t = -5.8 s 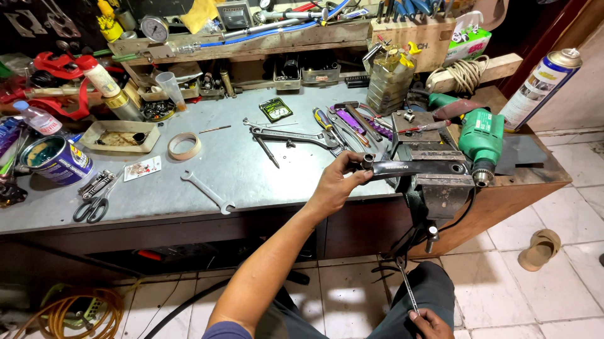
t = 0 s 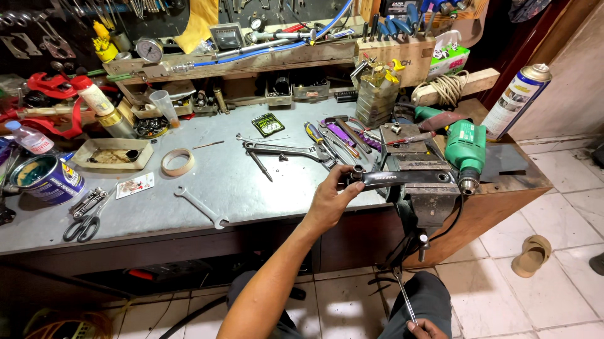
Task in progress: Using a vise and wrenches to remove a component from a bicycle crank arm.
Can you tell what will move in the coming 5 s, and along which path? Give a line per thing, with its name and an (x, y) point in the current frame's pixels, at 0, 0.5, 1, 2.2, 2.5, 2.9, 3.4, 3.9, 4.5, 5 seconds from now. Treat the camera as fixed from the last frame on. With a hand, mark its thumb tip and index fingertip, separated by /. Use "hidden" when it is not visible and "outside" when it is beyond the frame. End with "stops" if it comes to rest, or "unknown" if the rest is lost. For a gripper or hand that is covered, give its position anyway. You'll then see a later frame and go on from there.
silver double open-ended wrench: hidden (408, 305) (408, 303) (409, 304) (409, 305) (375, 282) (323, 196) (331, 201) stops
left hand: (361, 184)/(356, 172) (358, 182)/(355, 176) (361, 183)/(355, 176) (355, 182)/(358, 170) (350, 182)/(346, 163) (342, 243)/(335, 252) (321, 200)/(321, 189) (319, 196)/(316, 188) (326, 196)/(315, 186) (326, 194)/(317, 186)

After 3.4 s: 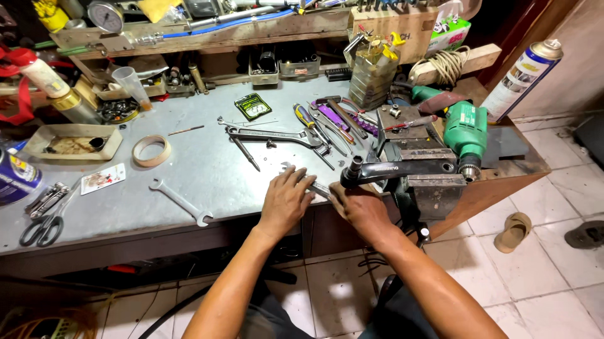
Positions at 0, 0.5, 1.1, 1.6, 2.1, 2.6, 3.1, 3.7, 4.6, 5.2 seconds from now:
right hand: (330, 208)/(334, 199) (364, 167)/(362, 152) (358, 171)/(355, 159) (362, 169)/(357, 157) (363, 169)/(358, 157) (363, 167)/(356, 156) (363, 168)/(357, 156) (363, 167)/(357, 157) (365, 173)/(355, 157) (367, 172)/(357, 158)

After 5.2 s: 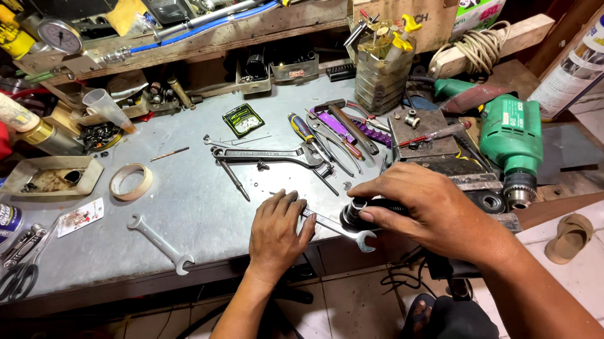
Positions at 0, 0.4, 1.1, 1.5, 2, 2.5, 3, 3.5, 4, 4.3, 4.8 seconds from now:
left hand: (313, 215)/(304, 202) (313, 214)/(304, 203) (312, 214)/(304, 204) (313, 214)/(303, 203) (311, 215)/(300, 205) (311, 216)/(295, 204) (314, 215)/(300, 202) (314, 215)/(301, 202) (313, 217)/(302, 203) (307, 212)/(302, 200) (368, 213)/(360, 193)
right hand: (364, 217)/(350, 195) (364, 217)/(351, 197) (365, 215)/(350, 195) (364, 216)/(350, 196) (362, 215)/(350, 192) (358, 215)/(351, 197) (357, 212)/(360, 200) (359, 214)/(361, 199) (354, 215)/(353, 198) (379, 180)/(373, 170) (446, 217)/(440, 219)

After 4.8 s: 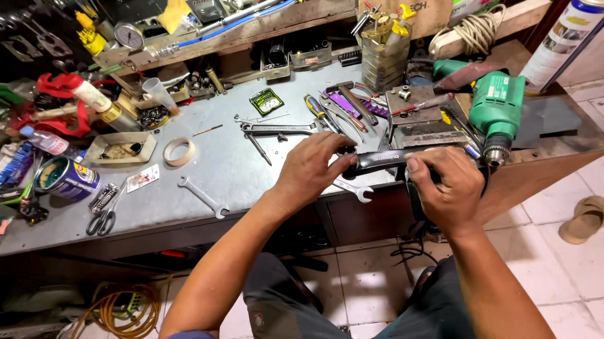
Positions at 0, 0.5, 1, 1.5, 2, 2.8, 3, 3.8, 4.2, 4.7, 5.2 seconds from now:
left hand: (356, 155)/(351, 141) (354, 155)/(351, 141) (343, 160)/(356, 151) (351, 162)/(354, 151) (352, 161)/(359, 148) (355, 155)/(344, 146) (358, 156)/(346, 148) (356, 158)/(352, 148) (351, 159)/(351, 146) (361, 158)/(346, 147) (349, 160)/(354, 148)

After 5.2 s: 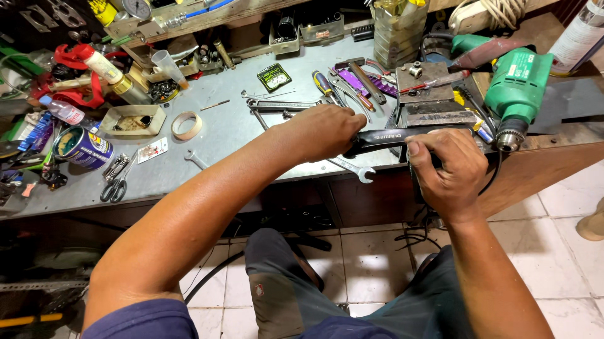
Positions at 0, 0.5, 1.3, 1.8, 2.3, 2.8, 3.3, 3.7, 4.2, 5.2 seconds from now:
left hand: (348, 141)/(354, 128) (358, 138)/(351, 131) (358, 138)/(350, 130) (322, 151)/(322, 130) (342, 137)/(347, 120) (352, 137)/(350, 120) (355, 144)/(350, 137) stops
right hand: (414, 140)/(411, 144) (412, 140)/(410, 143) (412, 140)/(410, 144) (375, 184)/(378, 187) unknown

